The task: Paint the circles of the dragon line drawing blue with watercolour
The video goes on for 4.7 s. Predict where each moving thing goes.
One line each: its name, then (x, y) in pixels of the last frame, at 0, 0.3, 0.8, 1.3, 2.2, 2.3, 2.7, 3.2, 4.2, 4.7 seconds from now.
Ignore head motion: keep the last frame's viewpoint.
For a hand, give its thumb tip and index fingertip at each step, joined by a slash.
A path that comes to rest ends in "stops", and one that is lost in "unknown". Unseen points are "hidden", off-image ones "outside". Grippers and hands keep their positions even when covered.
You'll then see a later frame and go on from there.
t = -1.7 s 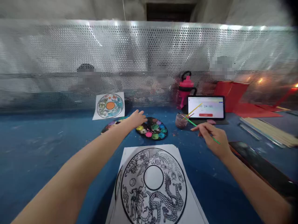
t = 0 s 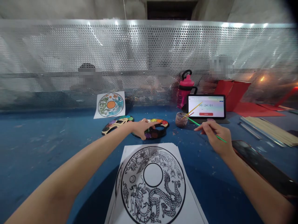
green paintbrush: (206, 130) (205, 128) (200, 124) (200, 124) (200, 129) (199, 131) (198, 134) (204, 134) stops
left hand: (144, 139)/(160, 122) (147, 139)/(160, 123) (136, 127)/(138, 123) (114, 135)/(114, 132) (112, 135)/(113, 135) (118, 141)/(118, 143) (133, 168)/(136, 164) (135, 170)/(139, 165) stops
right hand: (203, 124)/(198, 129) (203, 124)/(199, 126) (198, 125)/(194, 126) (198, 126)/(193, 127) (199, 127)/(193, 130) (195, 130)/(194, 140) (201, 128)/(189, 129) (208, 121)/(202, 133) (203, 121)/(205, 136) (202, 122)/(204, 135)

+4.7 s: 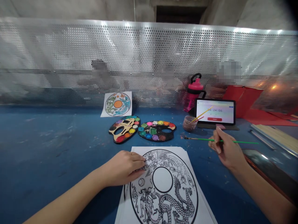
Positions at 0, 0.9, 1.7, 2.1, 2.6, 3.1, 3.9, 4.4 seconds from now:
green paintbrush: (221, 141) (221, 141) (221, 140) (221, 141) (221, 141) (223, 140) (223, 139) (200, 153)
watercolour palette with beige centre: (124, 129) (124, 129) (124, 129) (124, 129) (124, 129) (124, 129) (125, 127) (164, 147)
left hand: (144, 172)/(147, 168) (144, 172)/(148, 167) (144, 172)/(148, 168) (144, 172)/(148, 168) (144, 172)/(148, 168) (131, 142)/(128, 133) (126, 135)/(117, 136) (142, 166)/(150, 149)
right hand: (217, 127)/(218, 142) (215, 128)/(217, 141) (216, 128)/(217, 142) (216, 128)/(216, 141) (216, 128)/(217, 141) (217, 129)/(217, 141) (225, 127)/(212, 137) (186, 173)/(197, 158)

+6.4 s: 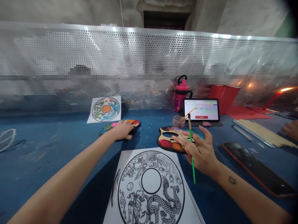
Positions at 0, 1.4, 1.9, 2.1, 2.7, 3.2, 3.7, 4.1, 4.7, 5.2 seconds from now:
green paintbrush: (192, 148) (201, 142) (199, 140) (199, 140) (200, 139) (200, 138) (200, 139) (199, 139) (198, 141) (192, 136)
black watercolour palette: (120, 129) (111, 128) stops
watercolour palette with beige centre: (177, 139) hidden (141, 134) (142, 134) (143, 133) (143, 133) (143, 133) (143, 134) (142, 136) (139, 137)
right hand: (185, 145)/(176, 141) (197, 133)/(192, 142) (195, 131)/(192, 140) (196, 130)/(193, 140) (197, 130)/(194, 140) (198, 129)/(194, 139) (197, 129)/(193, 138) (196, 129)/(192, 139) (193, 131)/(193, 142) (182, 129)/(188, 135)

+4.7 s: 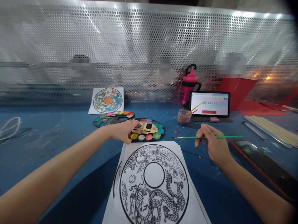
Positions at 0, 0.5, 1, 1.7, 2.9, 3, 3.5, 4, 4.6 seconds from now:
green paintbrush: (207, 138) (200, 132) (180, 126) (179, 128) (203, 121) (203, 121) (202, 122) (201, 122) (198, 123)
watercolour palette with beige centre: (145, 129) (141, 130) (141, 130) (141, 130) (143, 129) (143, 129) (145, 129) (151, 126) (150, 124)
left hand: (130, 140)/(140, 127) (138, 146)/(132, 150) (143, 178)/(131, 188) (138, 165)/(123, 177) (160, 130)/(157, 125) (159, 129)/(157, 125) (167, 137)/(155, 114) (166, 137)/(162, 116) (144, 134)/(150, 117)
right hand: (203, 126)/(201, 138) (190, 123)/(196, 131) (171, 121)/(179, 128) (170, 125)/(178, 131) (194, 113)/(200, 123) (195, 113)/(200, 122) (193, 114)/(199, 123) (193, 114)/(199, 123) (189, 116)/(196, 126)

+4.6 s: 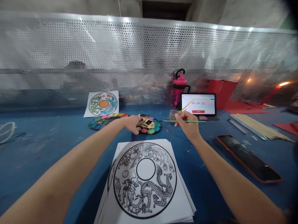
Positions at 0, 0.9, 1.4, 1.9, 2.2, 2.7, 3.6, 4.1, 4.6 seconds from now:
green paintbrush: (183, 121) (180, 122) (175, 125) (170, 131) (170, 130) (167, 134) stops
left hand: (138, 134)/(144, 118) (133, 125)/(144, 123) (134, 121)/(145, 121) (130, 140)/(133, 138) (133, 146)/(136, 141) (137, 153)/(140, 144) stops
right hand: (175, 115)/(182, 123) (173, 115)/(177, 122) (168, 120)/(173, 125) (161, 129)/(168, 131) (161, 127)/(169, 131) (157, 132)/(164, 137) stops

